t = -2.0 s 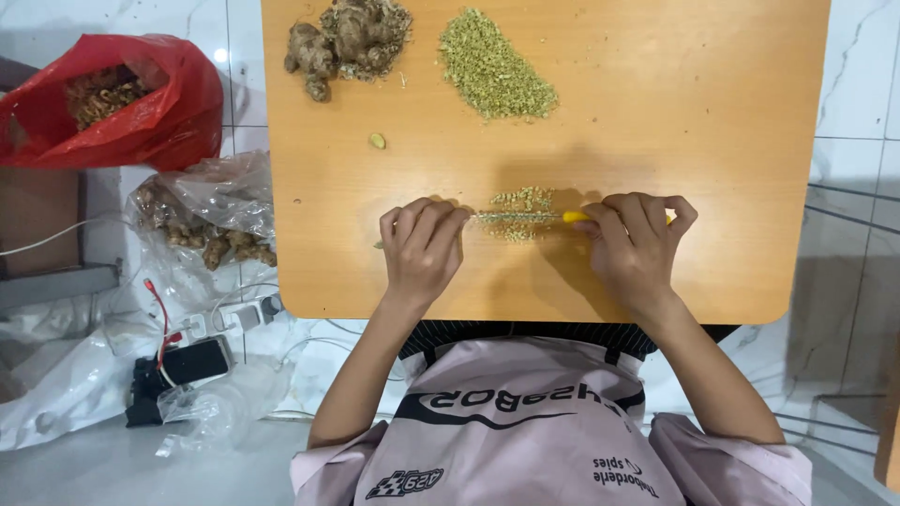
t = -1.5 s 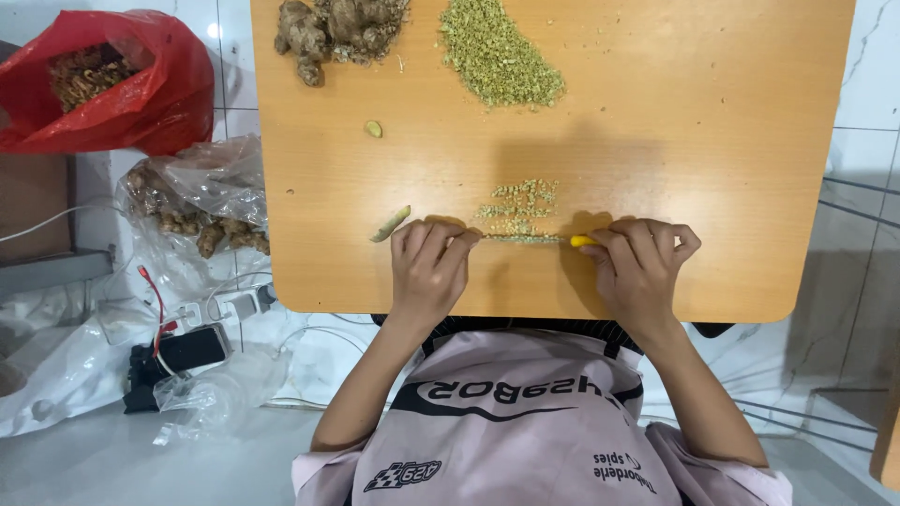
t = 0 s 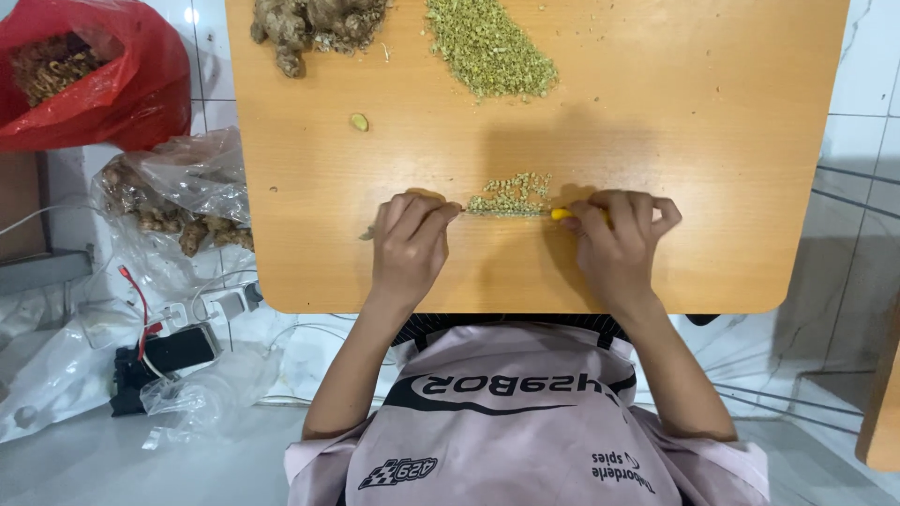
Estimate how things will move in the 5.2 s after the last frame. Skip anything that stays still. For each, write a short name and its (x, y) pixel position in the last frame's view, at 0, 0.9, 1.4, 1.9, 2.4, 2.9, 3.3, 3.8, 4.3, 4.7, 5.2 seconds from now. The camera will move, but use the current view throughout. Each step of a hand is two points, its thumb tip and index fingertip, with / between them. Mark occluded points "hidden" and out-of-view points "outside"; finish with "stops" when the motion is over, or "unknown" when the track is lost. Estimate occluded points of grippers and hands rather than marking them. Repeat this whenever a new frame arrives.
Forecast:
yellow-handled knife: (557, 214) (566, 211) (562, 209) (562, 206) (565, 206) (566, 210) (569, 207) (573, 205) (572, 196) (567, 183) (568, 170)
left hand: (447, 206)/(456, 213) (453, 209)/(465, 215) (464, 209)/(465, 211) (460, 190)/(461, 209) (462, 196)/(466, 204) (466, 196)/(469, 208) (465, 195)/(470, 202) (463, 202)/(466, 214) (461, 201)/(465, 215) (456, 203)/(461, 215) (465, 199)/(463, 219)
right hand: (572, 205)/(580, 211) (599, 196)/(590, 217) (612, 191)/(596, 217) (576, 199)/(592, 205) (599, 186)/(594, 214) (581, 201)/(590, 210) (595, 197)/(594, 215) (595, 193)/(598, 217) (604, 181)/(598, 199) (609, 157)/(597, 180) (585, 147)/(594, 170)

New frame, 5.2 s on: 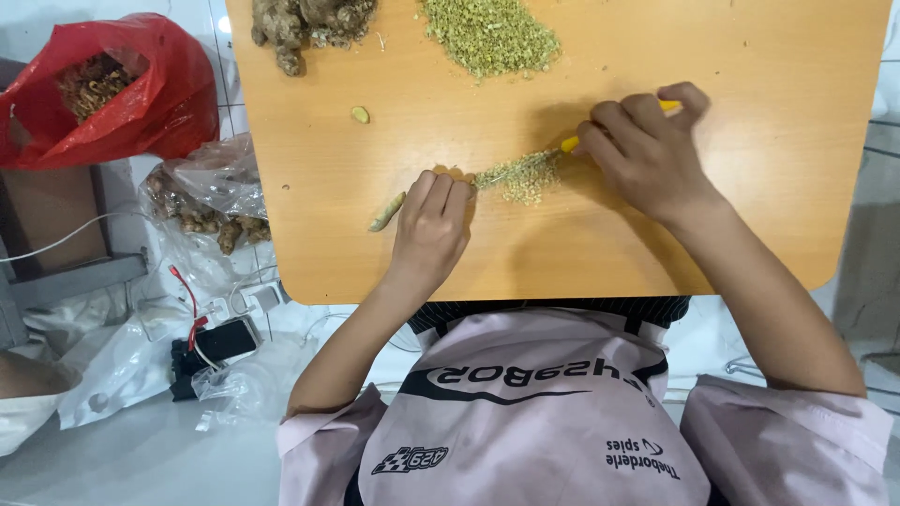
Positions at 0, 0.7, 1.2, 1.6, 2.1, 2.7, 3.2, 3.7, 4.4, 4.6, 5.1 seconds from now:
yellow-handled knife: (567, 145) (570, 153) (567, 154) (564, 151) (566, 152) (564, 142) (561, 145) (560, 134) stops
left hand: (461, 183)/(461, 203) (463, 180)/(462, 201) (454, 183)/(463, 196) (456, 181)/(457, 202) (461, 176)/(461, 199) (463, 179)/(461, 197) (456, 178)/(460, 196) (456, 180)/(457, 201) (441, 167)/(456, 175) stops
right hand: (585, 119)/(596, 142) (582, 126)/(600, 150) (592, 125)/(603, 154) (583, 120)/(600, 148) (595, 119)/(597, 149) (580, 115)/(595, 142) (596, 112)/(597, 140) (574, 101)/(588, 124) (571, 113)/(584, 122) (567, 115)/(586, 122) (562, 110)/(588, 123)

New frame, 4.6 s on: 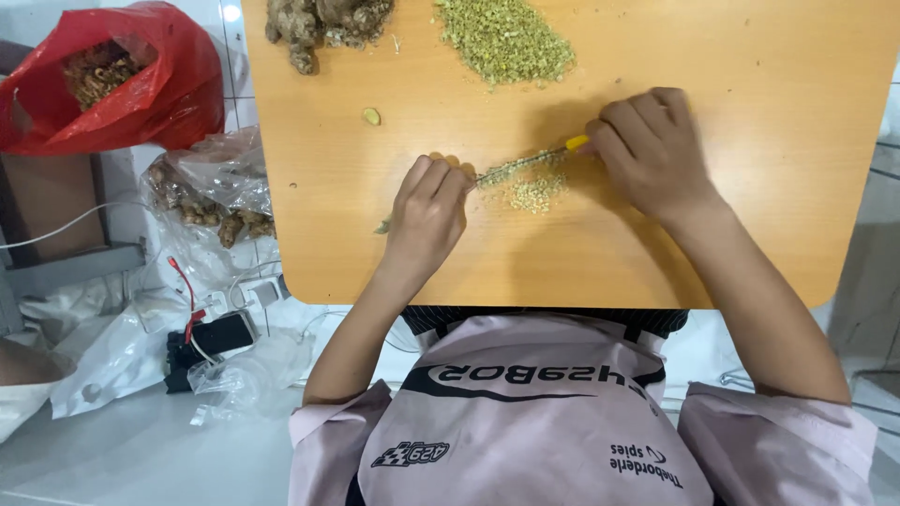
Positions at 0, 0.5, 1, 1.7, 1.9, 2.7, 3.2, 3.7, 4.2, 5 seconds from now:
yellow-handled knife: (571, 143) (573, 147) (574, 148) (575, 167) (573, 190) (569, 208) (583, 143) (575, 185) (537, 241) (562, 234)
left hand: (458, 174)/(465, 188) (461, 176)/(469, 189) (461, 174)/(470, 187) (467, 177)/(470, 190) (463, 180)/(467, 193) (471, 179)/(466, 194) (470, 148)/(472, 156) (463, 191)/(466, 200) (434, 204)/(438, 216) (453, 209)/(458, 220)
right hand: (583, 130)/(602, 138) (578, 125)/(603, 140) (578, 133)/(603, 148) (587, 155)/(605, 175) (587, 179)/(605, 204) (573, 201)/(596, 212) (588, 132)/(610, 139) (579, 178)/(599, 179) (547, 237)/(561, 236) (571, 230)/(589, 228)

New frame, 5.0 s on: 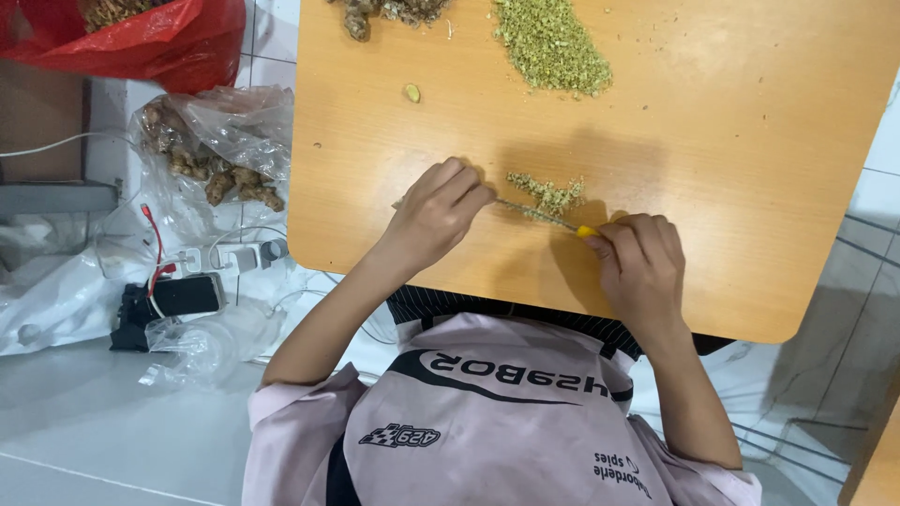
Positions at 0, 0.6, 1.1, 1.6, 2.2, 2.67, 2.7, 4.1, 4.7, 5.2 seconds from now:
yellow-handled knife: (582, 231) (591, 226) (584, 225) (592, 219) (597, 205) (604, 195) (606, 196) (627, 181) (622, 198) (620, 187)
left hand: (486, 189)/(487, 201) (500, 181)/(494, 194) (500, 184)/(492, 195) (498, 187)/(490, 200) (498, 189)/(495, 200) (502, 185)/(496, 209) (500, 186)/(500, 206) (506, 193)/(520, 204) (504, 192)/(512, 206) (514, 194)/(515, 209)
right hand: (588, 230)/(604, 231) (598, 226)/(613, 228) (593, 224)/(603, 221) (597, 217)/(611, 221) (611, 196)/(621, 201) (644, 191)/(620, 192) (649, 188)/(625, 192) (671, 166)/(648, 176) (680, 196)/(648, 202) (680, 163)/(649, 181)

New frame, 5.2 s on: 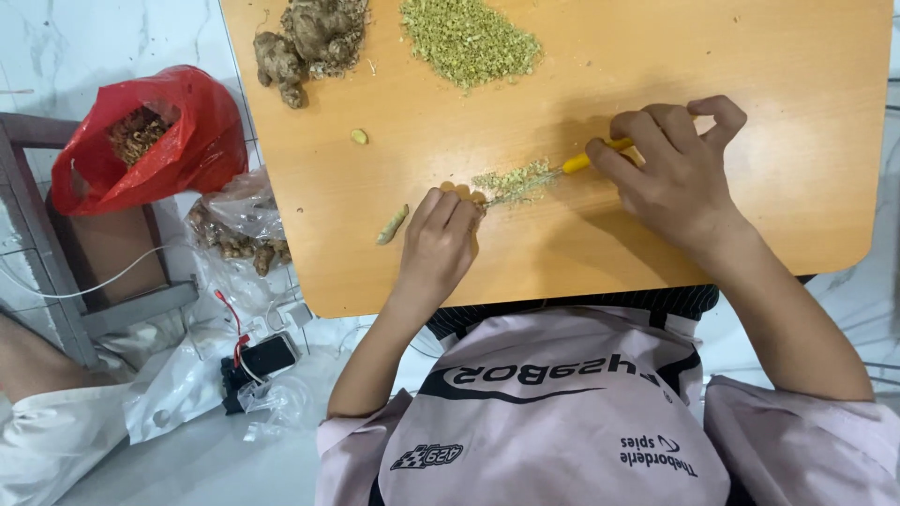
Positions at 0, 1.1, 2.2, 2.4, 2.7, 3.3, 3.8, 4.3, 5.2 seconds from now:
yellow-handled knife: (568, 166) (575, 151) (559, 128) (557, 134) (551, 130) (568, 145) (560, 142) (546, 135) (552, 132)
left hand: (466, 206)/(471, 220) (475, 203)/(477, 221) (482, 205)/(479, 230) (483, 203)/(481, 224) (477, 203)/(479, 228) (481, 205)/(482, 222) (459, 187)/(463, 196) (447, 178)/(449, 186) (451, 171)/(451, 179)
right hand: (626, 120)/(597, 151) (625, 113)/(597, 133) (612, 82)/(584, 112) (612, 70)/(581, 110) (595, 63)/(569, 101) (609, 105)/(593, 128) (599, 107)/(589, 131) (579, 108)/(569, 122) (573, 114)/(581, 117)

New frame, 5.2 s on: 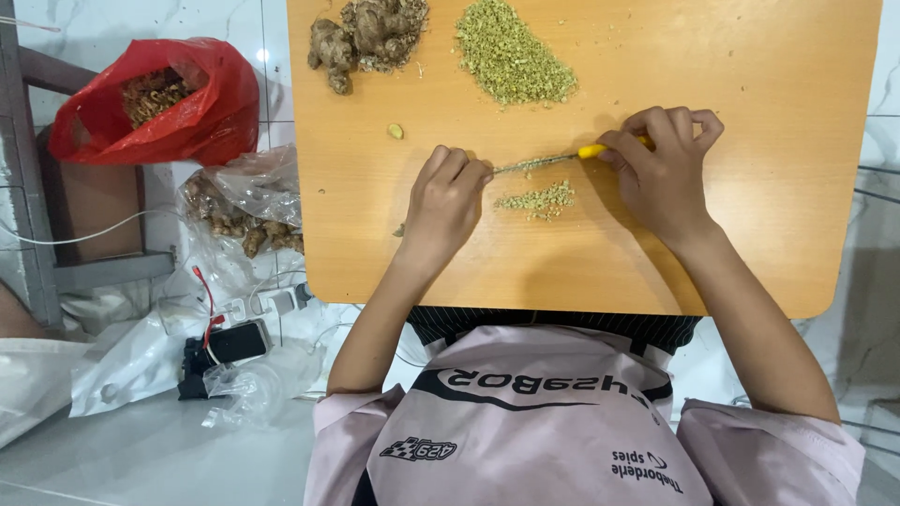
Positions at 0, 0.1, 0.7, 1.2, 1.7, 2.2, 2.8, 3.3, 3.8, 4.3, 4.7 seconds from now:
yellow-handled knife: (584, 152) (582, 160) (594, 204) (605, 235) (590, 238) (587, 240) (632, 274) (609, 227) (579, 238) (573, 238) (580, 241)
long peeled ginger piece: (399, 231) (399, 231) (399, 231) (419, 219) (580, 244) (565, 214) (535, 184) (538, 231) (576, 245) (567, 236) (565, 228)
left hand: (487, 172)/(486, 180) (487, 179)/(486, 187) (524, 223)/(534, 207) (415, 232)/(405, 214) (565, 250)/(572, 246) (549, 224)/(553, 232) (526, 201)/(529, 202) (538, 244)/(536, 239) (569, 257)/(571, 251) (562, 246)/(560, 243) (560, 237)/(557, 239)
right hand: (602, 140)/(609, 144) (601, 148)/(609, 152) (616, 207)/(618, 205) (627, 242)/(621, 242) (604, 249)/(600, 242) (605, 258)/(602, 248) (647, 297)/(649, 289) (622, 258)/(634, 240) (612, 261)/(605, 239) (612, 262)/(604, 244) (618, 267)/(615, 250)

